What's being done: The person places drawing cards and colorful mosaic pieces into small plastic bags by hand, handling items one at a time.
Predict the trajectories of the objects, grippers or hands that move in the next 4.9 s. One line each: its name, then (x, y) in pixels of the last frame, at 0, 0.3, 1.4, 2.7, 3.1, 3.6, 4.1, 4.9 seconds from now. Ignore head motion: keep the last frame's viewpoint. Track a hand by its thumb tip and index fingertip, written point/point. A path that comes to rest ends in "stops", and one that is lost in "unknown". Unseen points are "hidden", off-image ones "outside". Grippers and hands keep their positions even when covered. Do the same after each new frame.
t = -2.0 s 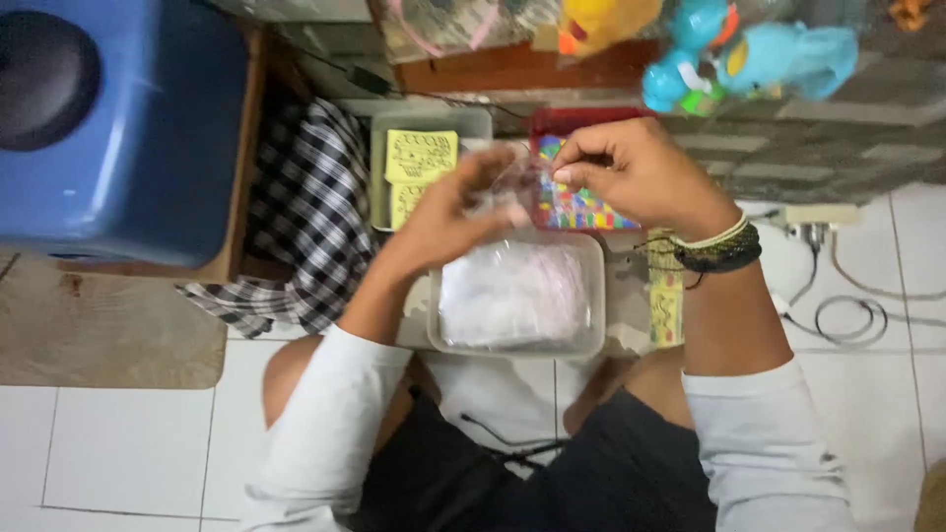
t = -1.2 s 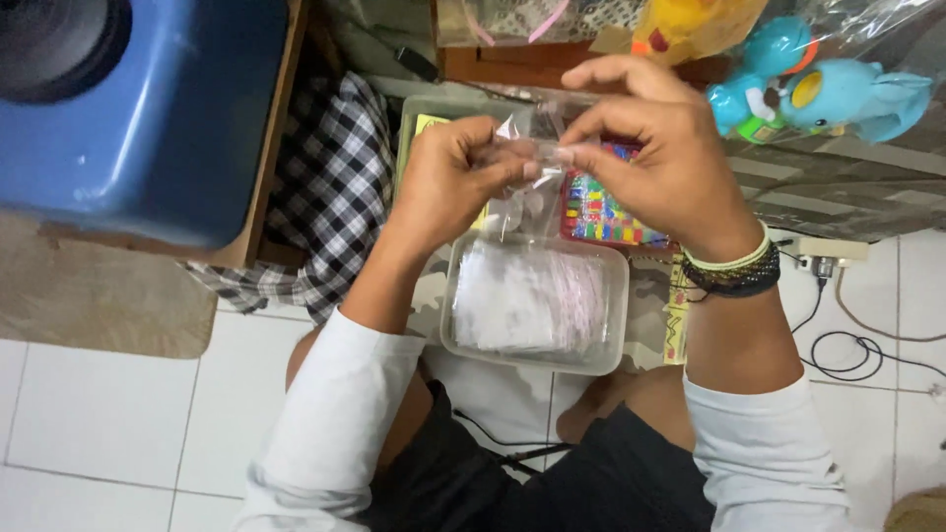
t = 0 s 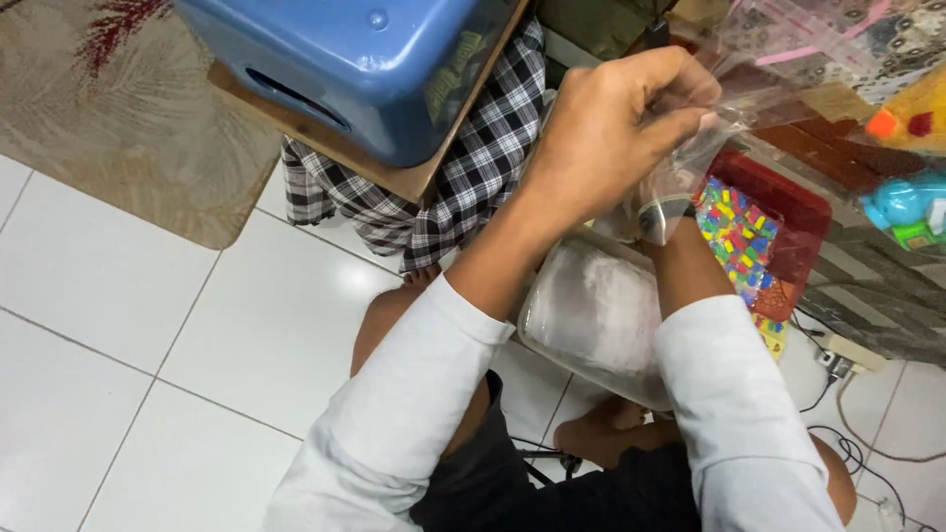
clear plastic bag: (709, 133) (706, 138) (801, 238) (825, 215) (819, 196) (793, 164) (800, 157) (794, 174)
yellow tank drawing card: hidden hidden outside (822, 245) (803, 227) (779, 197) (790, 185) (781, 207)
strip of colorful mosaic pieces: hidden hidden hidden hidden hidden hidden (776, 232) outside
left hand: (699, 126)/(702, 100) (695, 119)/(699, 98) (830, 227)/(830, 217) (807, 221)/(811, 211) (755, 218)/(765, 213) (752, 188)/(759, 179) (762, 177)/(778, 161) (755, 199)/(765, 188)
right hand: (597, 133)/(604, 119) (660, 168)/(659, 160) outside (861, 245)/(882, 217) (874, 216)/(887, 214) (714, 255)/(735, 246) (785, 236)/(788, 218) outside

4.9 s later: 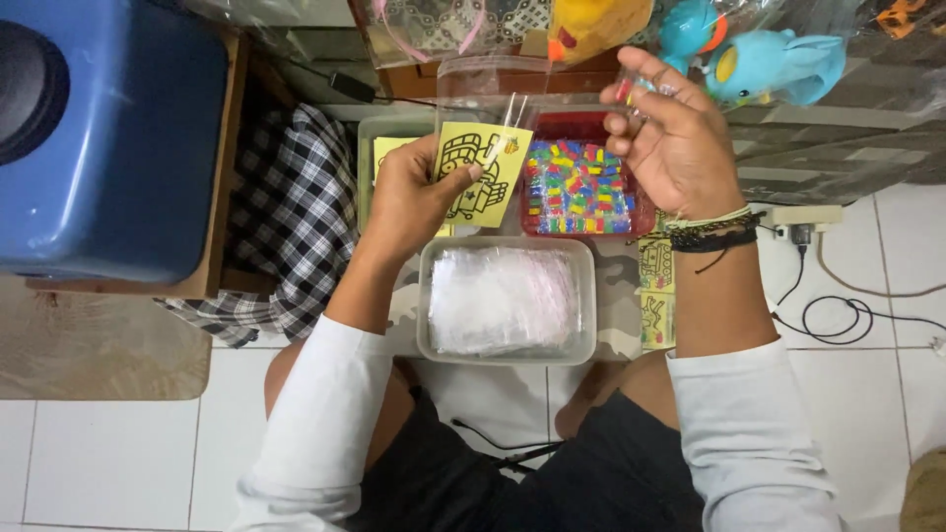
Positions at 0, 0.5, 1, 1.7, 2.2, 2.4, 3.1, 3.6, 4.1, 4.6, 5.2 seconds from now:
clear plastic bag: (488, 142) (514, 161) (514, 166) (519, 171) (520, 187) (522, 184) (522, 179) (521, 172) (507, 152) (499, 144) (432, 117)
yellow tank drawing card: (482, 174) (497, 188) (497, 188) (503, 197) (511, 203) (515, 206) (517, 205) (514, 208) (496, 189) (490, 174) (429, 134)
strip of colorful mosaic pieces: (639, 92) hidden hidden (569, 138) (555, 166) (547, 167) (526, 184) (523, 192) (509, 210) (499, 195) (437, 159)
left hand: (473, 175)/(476, 163) (488, 192)/(491, 179) (490, 195)/(494, 185) (497, 205)/(498, 199) (503, 214)/(513, 193) (508, 215)/(517, 198) (517, 205)/(524, 192) (512, 194)/(518, 194) (487, 171)/(500, 180) (484, 175)/(487, 163) (418, 139)/(409, 119)
right hand: (637, 95)/(626, 50) (571, 178)/(551, 168) (547, 166)/(529, 163) (548, 142)/(551, 131) (538, 171)/(531, 156) (544, 167)/(534, 150) (545, 159)/(523, 151) (541, 155)/(523, 146) (534, 160)/(548, 153) (557, 127)/(557, 114) (508, 160)/(509, 133)

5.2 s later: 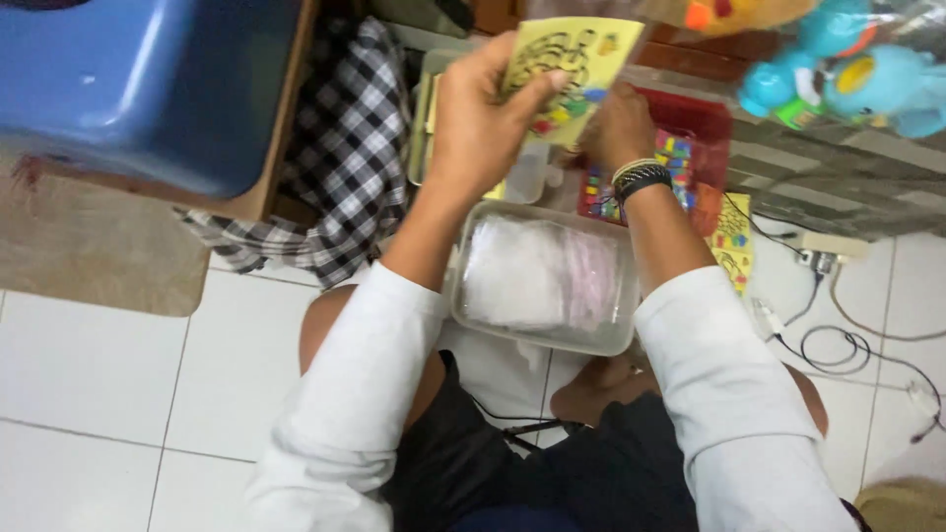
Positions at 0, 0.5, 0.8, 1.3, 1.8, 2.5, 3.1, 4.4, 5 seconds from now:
clear plastic bag: (579, 59) (555, 55) (555, 38) (633, 75) (647, 112) (648, 110) (659, 119) (645, 85) (616, 86)
yellow tank drawing card: (569, 78) (550, 67) (544, 73) (599, 119) (622, 150) (628, 152) (647, 154) (623, 132) (604, 121)
strip of colorful mosaic pieces: (569, 111) (543, 100) (550, 108) (603, 143) (624, 176) (628, 180) (664, 175) (635, 159) (616, 147)
thin wooden stick: hidden hidden hidden (802, 43) (709, 118) (640, 83) hidden hidden hidden
left hand: (554, 82)/(551, 56) (532, 71)/(532, 48) (534, 74)/(530, 48) (592, 129)/(580, 125) (616, 160)/(603, 160) (625, 140)/(625, 140) (626, 148)/(644, 105) (603, 95)/outside (591, 96)/(607, 59)
right hand: (589, 124)/(598, 95) (561, 118)/(584, 89) (646, 116)/(644, 116) (874, 61)/(869, 44) (770, 92)/(748, 101) (755, 83)/(784, 30) (705, 121)/(715, 124) (720, 51)/(685, 77) (654, 109)/(701, 21)

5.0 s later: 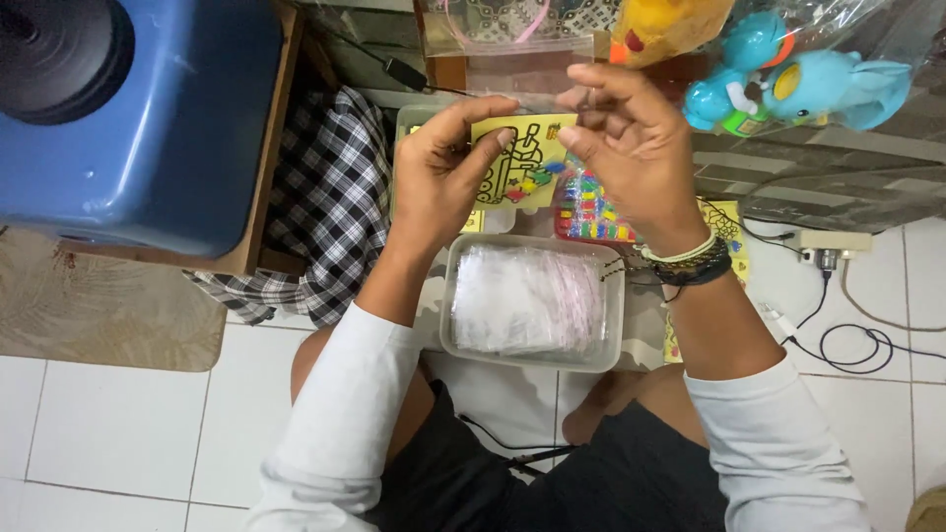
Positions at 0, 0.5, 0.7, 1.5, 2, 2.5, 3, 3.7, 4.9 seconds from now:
clear plastic bag: (525, 130) (524, 145) (521, 162) (527, 167) (539, 157) (665, 191) (841, 261) (713, 233) hidden
yellow tank drawing card: (520, 160) (522, 160) (518, 167) (524, 166) (538, 158) (665, 191) (841, 261) (713, 233) hidden
strip of colorful mosaic pieces: (535, 180) (535, 175) (530, 181) (548, 187) (568, 178) (689, 207) (854, 261) (720, 255) hidden
left hand: (507, 140)/(512, 109) (505, 143)/(506, 114) (501, 146)/(504, 128) (496, 144)/(492, 137) (506, 149)/(502, 136) (546, 231)/(550, 207) (499, 299)/(500, 275) (498, 324)/(509, 277) (499, 269)/(511, 261)
right hand: (563, 144)/(580, 71) (569, 140)/(566, 114) (563, 143)/(560, 131) (568, 154)/(570, 124) (586, 157)/(584, 142) (710, 189)/(719, 176) (892, 265)/(890, 266) (731, 251)/(738, 252) (621, 203)/(614, 181)

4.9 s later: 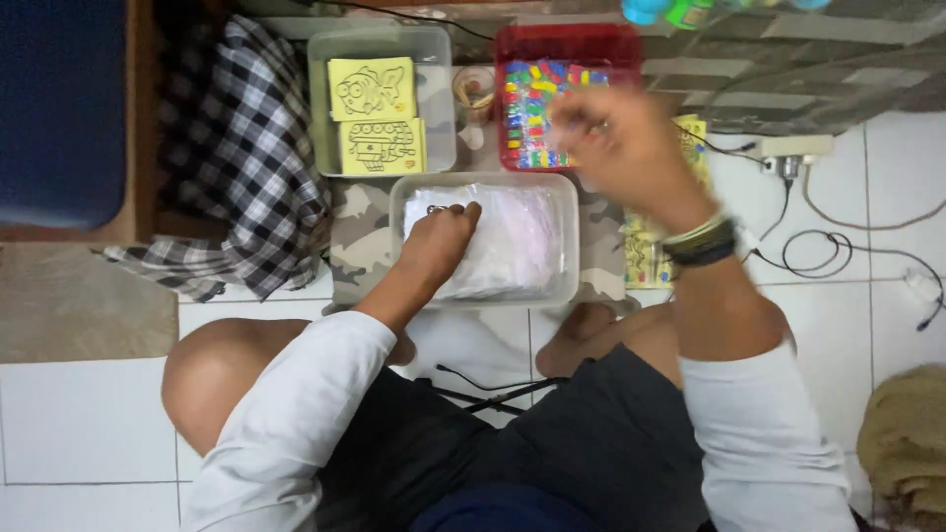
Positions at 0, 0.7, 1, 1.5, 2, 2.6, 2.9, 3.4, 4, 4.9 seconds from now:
clear plastic bag: (466, 204) (491, 198) (488, 152) (481, 118) (322, 36) (238, 17) (249, 17) (358, 30) (479, 125) (500, 54)
yellow fish drawing card: (371, 89) (371, 89) (371, 89) (371, 89) (371, 89) (366, 95) (364, 99) outside outside (498, 69)
left hand: (454, 228)/(466, 218) (461, 233)/(477, 192) (485, 193)/(490, 179) (465, 151)/(464, 142) (300, 52)/(285, 19) (229, 51)/(198, 12) (231, 42)/(202, 3) (360, 78)/(354, 52) (493, 115)/(500, 89) (488, 110)/(493, 101)
right hand: (567, 140)/(557, 115) (513, 197)/(507, 191) (513, 144)/(511, 121) (509, 150)/(513, 125) (437, 119)/(426, 107) (409, 100)/(398, 69) (383, 88)/(381, 83) outside outside (556, 12)/outside

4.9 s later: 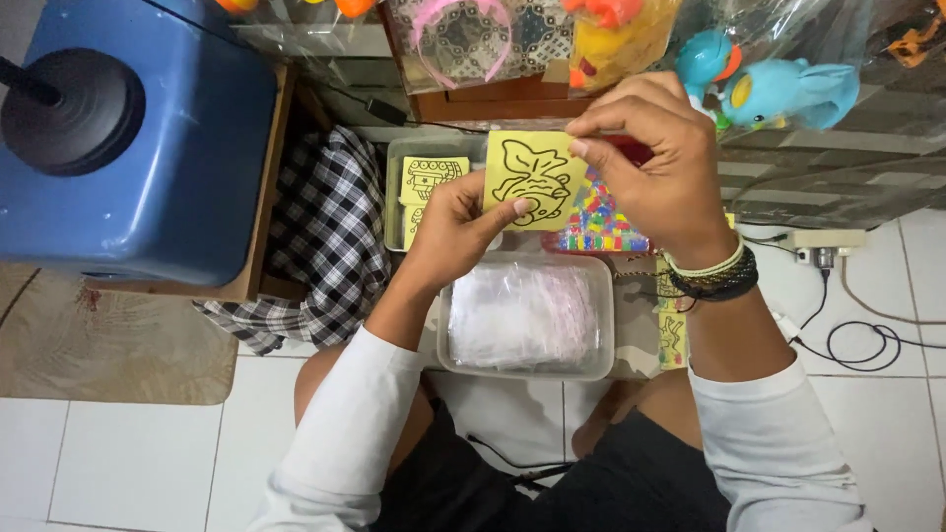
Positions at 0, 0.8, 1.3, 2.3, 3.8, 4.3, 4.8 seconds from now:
clear plastic bag: (535, 170) (530, 167) (485, 164) (539, 164) (543, 183) (452, 121) (445, 123)
yellow fish drawing card: (534, 180) (519, 200) (479, 183) (523, 191) (525, 210) (447, 149) (431, 147)
strip of colorful mosaic pieces: hidden hidden hidden hidden (540, 207) (472, 164) (457, 161)
left hand: (524, 207)/(528, 200) (511, 213)/(514, 193) (472, 192)/(473, 170) (506, 203)/(511, 185) (520, 221)/(529, 203) (447, 162)/(446, 143) (434, 161)/(429, 137)
right hand: (576, 146)/(574, 133) (564, 153)/(569, 146) (614, 235)/(603, 209) (604, 196)/(605, 195) (571, 177)/(559, 153) (555, 179)/(551, 170) (515, 194)/(541, 160)

